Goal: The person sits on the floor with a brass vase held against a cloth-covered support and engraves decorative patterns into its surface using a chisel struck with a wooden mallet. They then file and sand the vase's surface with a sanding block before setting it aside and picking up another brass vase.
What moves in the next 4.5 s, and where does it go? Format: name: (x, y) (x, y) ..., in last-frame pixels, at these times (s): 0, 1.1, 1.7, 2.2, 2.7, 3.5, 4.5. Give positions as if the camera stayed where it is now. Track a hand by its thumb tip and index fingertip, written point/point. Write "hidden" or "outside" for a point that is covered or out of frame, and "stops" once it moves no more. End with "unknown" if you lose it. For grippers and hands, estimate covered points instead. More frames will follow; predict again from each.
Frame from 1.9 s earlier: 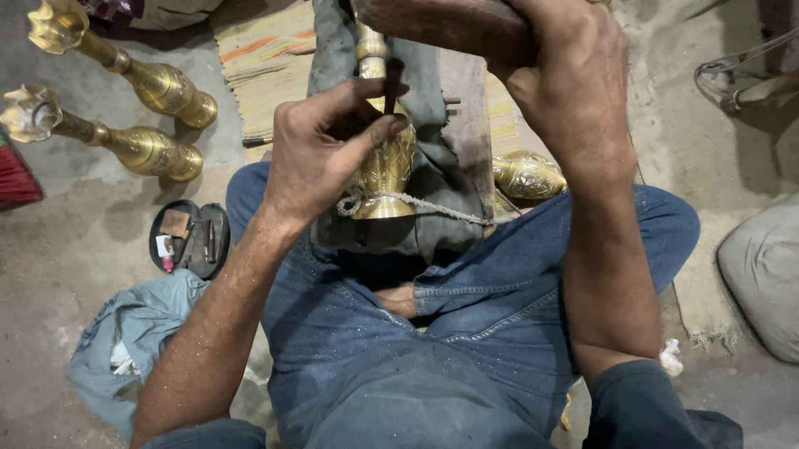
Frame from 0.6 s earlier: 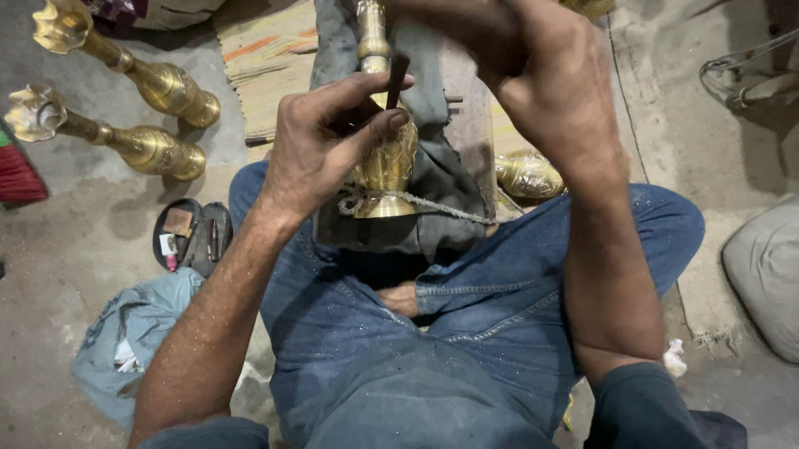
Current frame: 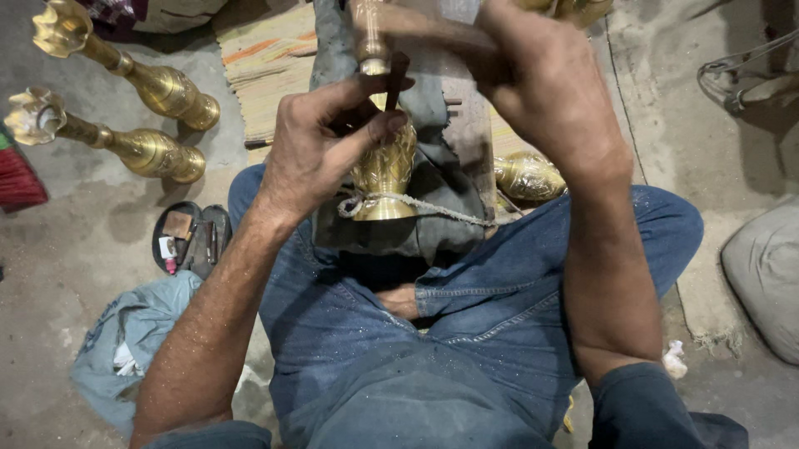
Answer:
wooden mallet block: (437, 35) (431, 45) (440, 35) (420, 60) (418, 44) (415, 16) (424, 46)
small metal chisel: (395, 87) (391, 97) (390, 87) (364, 113) (375, 107) stops
left hand: (397, 125)/(399, 84) (392, 124)/(396, 92) (382, 123)/(391, 81) (382, 134)/(360, 92) (395, 134)/(380, 93) stops
right hand: (479, 54)/(493, 28) (488, 67)/(489, 33) (490, 69)/(494, 27) (462, 77)/(463, 42) unknown

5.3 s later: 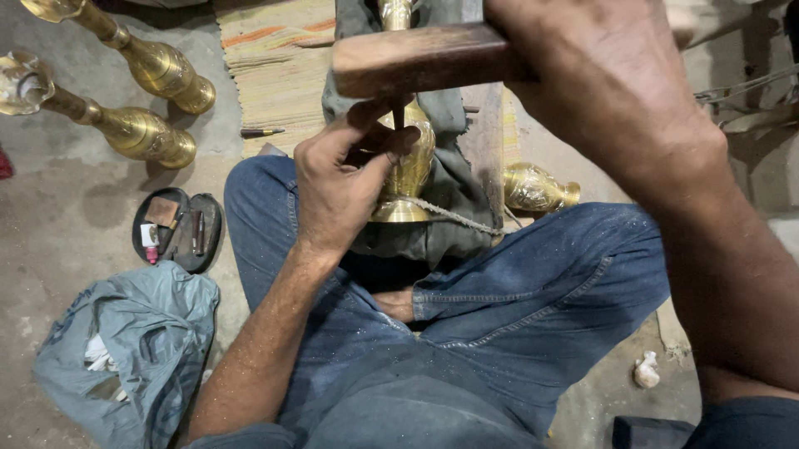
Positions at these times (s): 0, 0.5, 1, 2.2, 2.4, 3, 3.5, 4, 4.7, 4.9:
wooden mallet block: (443, 59) (451, 24) (455, 21) (442, 52) (448, 31) (446, 69) (443, 42) (478, 26) (451, 72) (447, 72)
right hand: (504, 56)/(507, 35) (503, 58)/(516, 21) (510, 53)/(523, 22) (515, 63)/(525, 34) (508, 65)/(514, 25) (503, 58)/(520, 34) (513, 61)/(525, 27) (508, 63)/(514, 23) (513, 61)/(518, 31) (514, 68)/(527, 32)

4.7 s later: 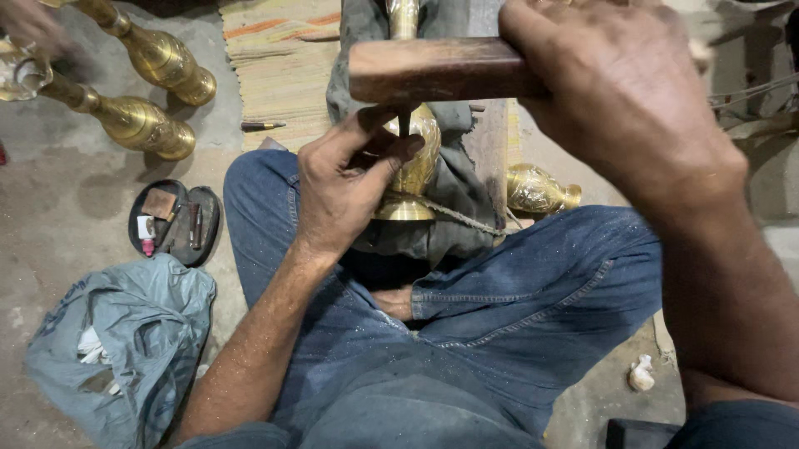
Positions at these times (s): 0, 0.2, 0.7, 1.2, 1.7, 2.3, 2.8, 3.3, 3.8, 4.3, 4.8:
wooden mallet block: (459, 69) (454, 69) (453, 52) (471, 32) (446, 169) (470, 345) (470, 345) (470, 345) (470, 345) (470, 345) (434, 276)
small metal chisel: (404, 122) (402, 119) (402, 121) (404, 121) outside (378, 219) (388, 232) (344, 174) (341, 120) (357, 125) (419, 123)
engraved brass vase with cord: (422, 126) (422, 126) (422, 126) (422, 126) (422, 126) (422, 126) (422, 126) (422, 126) (402, 109) (412, 99) (412, 99)
engraved brass vase: (533, 190) (533, 190) (533, 190) (533, 190) (533, 190) (533, 190) (576, 122) (599, 80) (664, 53) stops
left hand: (408, 149)/(405, 107) (410, 149)/(405, 101) (408, 155)/(402, 108) (411, 157)/(404, 113) (237, 41)/outside (387, 234)/(377, 209) (393, 250)/(383, 226) (360, 189)/(346, 168) (353, 132)/(340, 127) (367, 140)/(350, 125) (423, 153)/(415, 111)
right hand: (519, 61)/(526, 30) (520, 68)/(535, 31) (520, 65)/(524, 28) (512, 81)/(522, 42) (505, 189)/(501, 158) (510, 151)/(510, 129) (532, 73)/(542, 61) (630, 17)/(668, 11) (404, 156)/(447, 105) (419, 251)/(437, 213) (464, 306)/(446, 256)

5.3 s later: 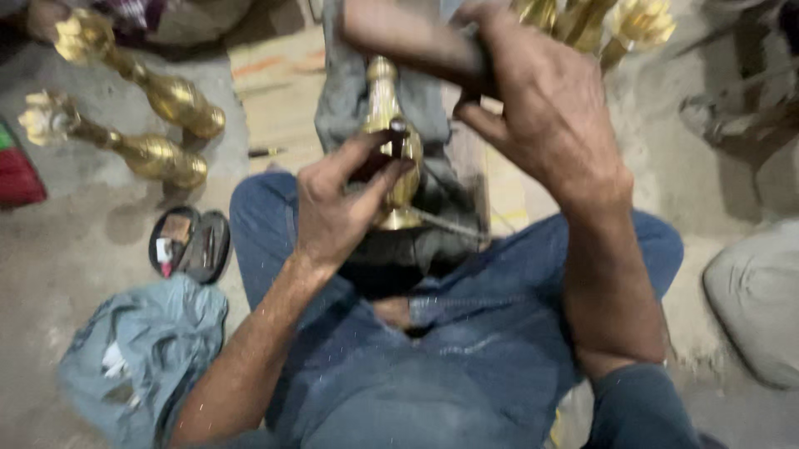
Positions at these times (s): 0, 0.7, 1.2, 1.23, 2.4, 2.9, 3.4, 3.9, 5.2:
wooden mallet block: (431, 47) (445, 56) (447, 53) (430, 83) (431, 99) (439, 92) (460, 52) (433, 66) (433, 85)
small metal chisel: (397, 142) (391, 137) (394, 137) (395, 136) (399, 144) (398, 140) (395, 130) stops
right hand: (460, 99)/(468, 14) (483, 95)/(496, 69) (476, 97)/(489, 59) (481, 99)/(492, 66) (482, 104)/(483, 65) (487, 104)/(490, 67) (480, 93)/(485, 59) (475, 93)/(479, 44) (482, 94)/(487, 58)

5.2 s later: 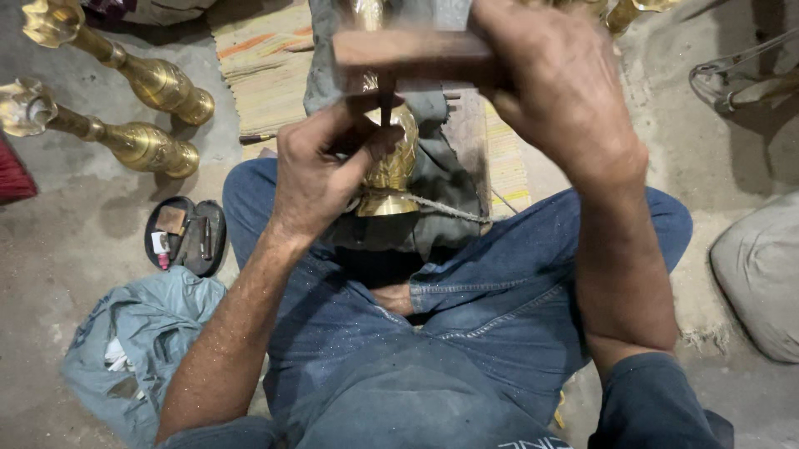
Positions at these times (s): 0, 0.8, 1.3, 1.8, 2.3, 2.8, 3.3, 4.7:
wooden mallet block: (427, 56) (484, 24) (434, 49) (431, 54) outside (416, 65) (429, 72) (434, 30)
small metal chisel: (386, 107) (384, 103) (381, 100) (380, 105) (360, 106) (385, 121) (391, 128) (383, 125)
left hand: (394, 139)/(389, 98) (392, 139)/(386, 101) (390, 134)/(384, 92) (389, 134)/(379, 97) (379, 129)/(370, 92) (395, 153)/(387, 115) (395, 160)/(389, 122) (389, 160)/(379, 119)
right hand: (481, 66)/(486, 25) (490, 65)/(496, 12) (484, 60)/(500, 24) (488, 75)/(492, 32) (494, 41)/outside (463, 73)/(450, 24) (480, 72)/(487, 43) (471, 74)/(483, 32)

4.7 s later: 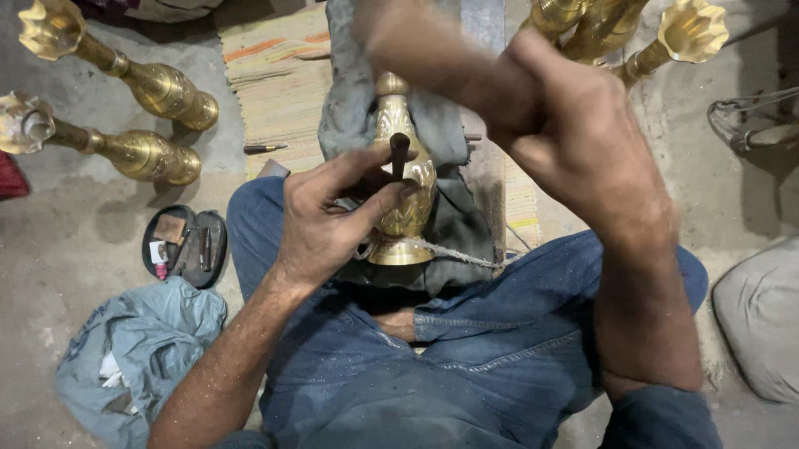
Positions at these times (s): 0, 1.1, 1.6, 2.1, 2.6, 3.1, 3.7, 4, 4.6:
wooden mallet block: (459, 72) (440, 109) (447, 93) (436, 123) (419, 93) (416, 64) (419, 132) (414, 143) (410, 17)
small metal chisel: (398, 160) (397, 163) (399, 158) (398, 168) (310, 163) (369, 185) (337, 172) (351, 176) (390, 156)
engraved brass vase with cord: (408, 152) (408, 152) (408, 152) (408, 152) (408, 152) (397, 153) (396, 160) (396, 176) (401, 139)
left hand: (402, 196)/(394, 153) (402, 190)/(395, 149) (402, 193)/(401, 151) (397, 193)/(399, 155) (328, 175)/(328, 161) (372, 192)/(364, 159) (346, 181)/(345, 167) (357, 189)/(349, 176) (403, 179)/(392, 142)
right hand: (495, 118)/(512, 81) (498, 114)/(509, 86) (504, 109)/(508, 79) (492, 118)/(501, 77) (435, 136)/(464, 90) (435, 127)/(467, 48) (427, 184)/(449, 125) (419, 213)/(433, 127) (461, 83)/(479, 26)

